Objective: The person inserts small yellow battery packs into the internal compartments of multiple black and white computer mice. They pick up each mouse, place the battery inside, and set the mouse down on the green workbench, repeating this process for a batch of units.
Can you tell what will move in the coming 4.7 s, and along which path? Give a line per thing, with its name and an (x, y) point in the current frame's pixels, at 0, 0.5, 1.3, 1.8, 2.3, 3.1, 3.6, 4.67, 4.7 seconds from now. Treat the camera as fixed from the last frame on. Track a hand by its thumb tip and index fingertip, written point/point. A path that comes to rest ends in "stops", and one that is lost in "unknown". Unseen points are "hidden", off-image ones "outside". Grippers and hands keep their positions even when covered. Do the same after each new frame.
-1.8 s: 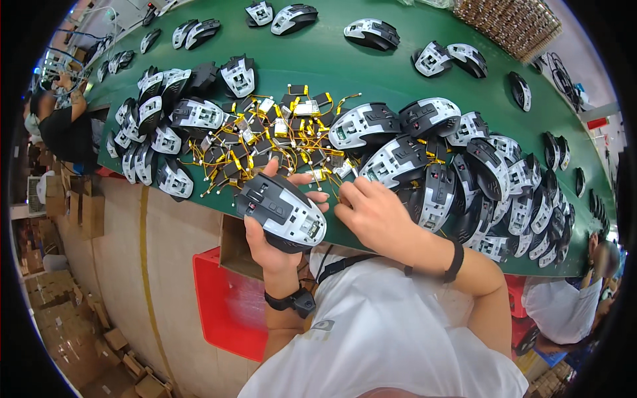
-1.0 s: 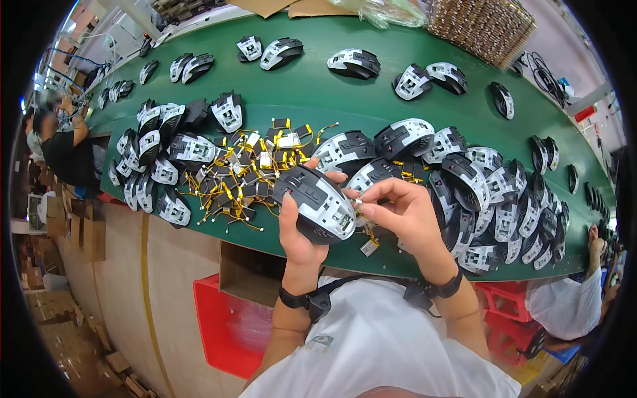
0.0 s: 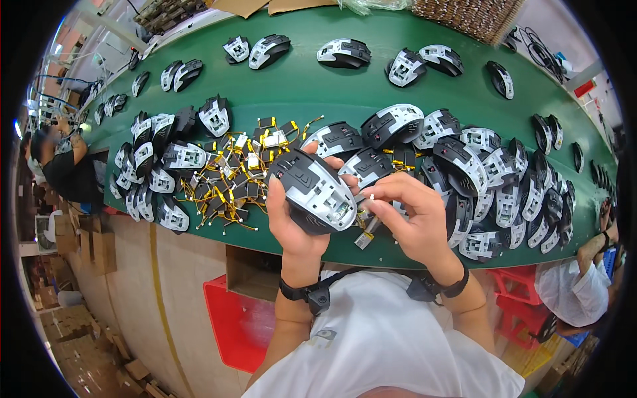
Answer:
black and white computer mouse: (313, 191) (311, 191) (333, 193) (340, 196) (353, 193) (352, 194) (338, 198) (338, 193) (339, 192)
small yellow and silver battery pack: (367, 219) (364, 212) (385, 243) hidden hidden hidden hidden (425, 199) (426, 198)
left hand: (262, 180)/(314, 145) (260, 183)/(308, 145) (281, 178)/(337, 143) (291, 178)/(352, 147) (314, 161)/(357, 154) (310, 173)/(357, 152) (287, 215)/(336, 142) (290, 197)/(334, 140) (292, 197)/(337, 141)
right hand: (372, 203)/(370, 194) (385, 180)/(385, 176) (382, 229)/(377, 216) (393, 234)/(390, 220) (403, 240)/(403, 226) (394, 240)/(391, 227) (383, 232)/(376, 236) (412, 222)/(420, 182) (414, 221)/(421, 180)

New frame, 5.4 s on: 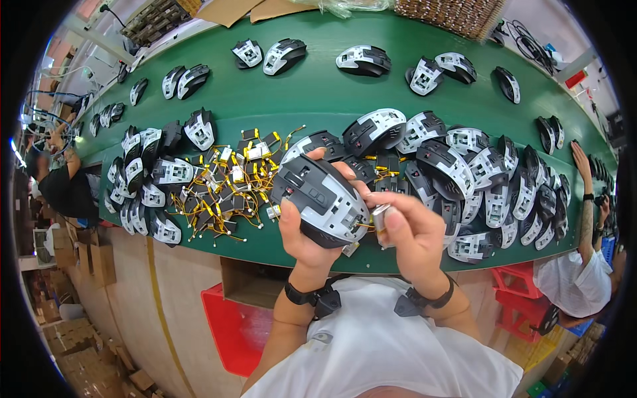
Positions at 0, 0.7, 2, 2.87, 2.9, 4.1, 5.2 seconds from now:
black and white computer mouse: (320, 200) (312, 200) (320, 198) (321, 205) (323, 205) (546, 101) (545, 140)
small yellow and silver battery pack: (382, 222) (350, 217) (341, 210) (348, 221) (349, 221) hidden hidden
left hand: (278, 202)/(319, 149) (262, 212)/(308, 147) (273, 182)/(323, 155) (270, 196)/(325, 160) (271, 197)/(327, 161) (356, 212)/(349, 158) (352, 232)/(348, 164)
right hand: (388, 212)/(372, 193) (361, 233)/(365, 214) (361, 240)/(351, 219) (372, 245)/(359, 231) (372, 244)/(361, 230) (538, 105)/(547, 98) (383, 204)/(370, 136)

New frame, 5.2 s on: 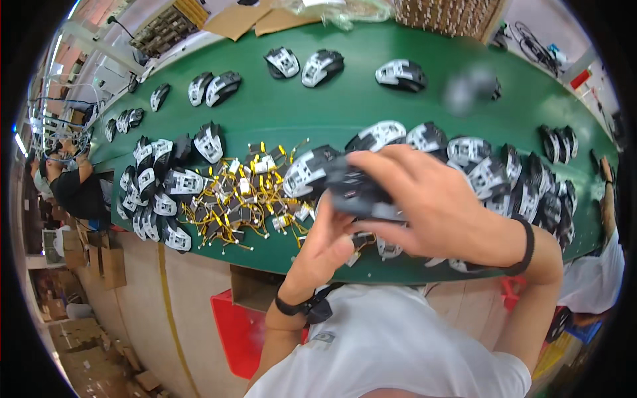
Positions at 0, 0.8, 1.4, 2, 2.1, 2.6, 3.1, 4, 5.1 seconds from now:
black and white computer mouse: (366, 191) (306, 221) (311, 229) (315, 242) (317, 239) (317, 236) (315, 231) (317, 228) (320, 219)
left hand: (350, 241)/(349, 178) (312, 244)/(321, 189) (326, 265)/(320, 178) (334, 277)/(319, 185) (336, 275)/(320, 181) (334, 271)/(323, 179) (328, 272)/(327, 182) (330, 260)/(330, 180) (325, 248)/(336, 176)
right hand: (380, 216)/(366, 153) (367, 246)/(365, 239) (363, 239)/(369, 233) (366, 244)/(369, 242) (366, 242)/(370, 244) (365, 241)/(370, 242) (365, 236)/(369, 236) (363, 235)/(369, 235) (362, 234)/(354, 232)

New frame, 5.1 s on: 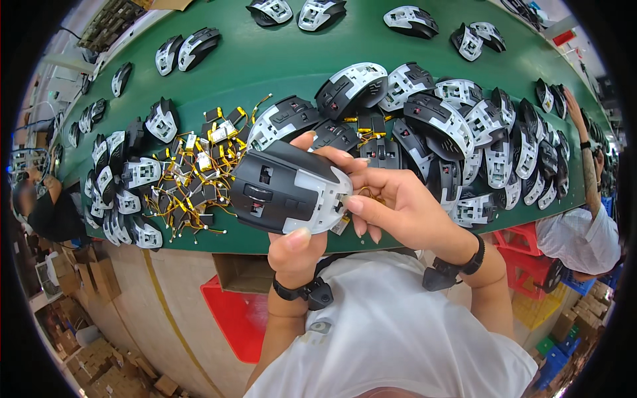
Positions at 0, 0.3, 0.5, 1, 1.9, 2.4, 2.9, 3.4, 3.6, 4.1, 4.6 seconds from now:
black and white computer mouse: (291, 189) (293, 188) (301, 191) (298, 197) (303, 204) (301, 199) (300, 191) (302, 188) (302, 190) (309, 194) (293, 174)
small yellow and silver battery pack: hidden hidden hidden (396, 200) (392, 197) (390, 194) hidden hidden hidden hidden (385, 181)
left hand: (303, 230)/(306, 131) (304, 232)/(312, 131) (324, 235)/(315, 136) (325, 239)/(309, 135) (336, 249)/(311, 136) (328, 242)/(313, 133) (309, 234)/(316, 132) (320, 231)/(314, 133) (324, 234)/(318, 138) (344, 232)/(321, 141) (293, 207)/(308, 127)
right hand: (349, 201)/(337, 199) (354, 205)/(340, 201) (354, 199)/(344, 193) (359, 207)/(366, 204) (359, 205)/(363, 206) (356, 198)/(359, 190) (355, 202)/(343, 206) (359, 200)/(348, 208) (354, 202)/(341, 202) (350, 203)/(337, 202) (387, 209)/(380, 176)

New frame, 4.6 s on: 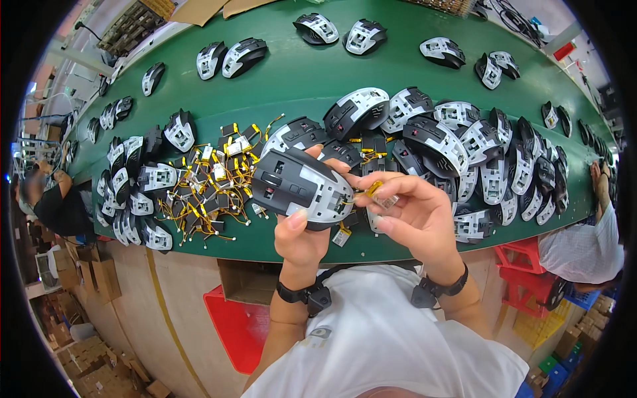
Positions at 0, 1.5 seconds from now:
small yellow and silver battery pack: (381, 195) (344, 196)
left hand: (300, 214)/(316, 147) (284, 188)/(330, 146)
right hand: (383, 220)/(377, 191) (360, 218)/(349, 201)

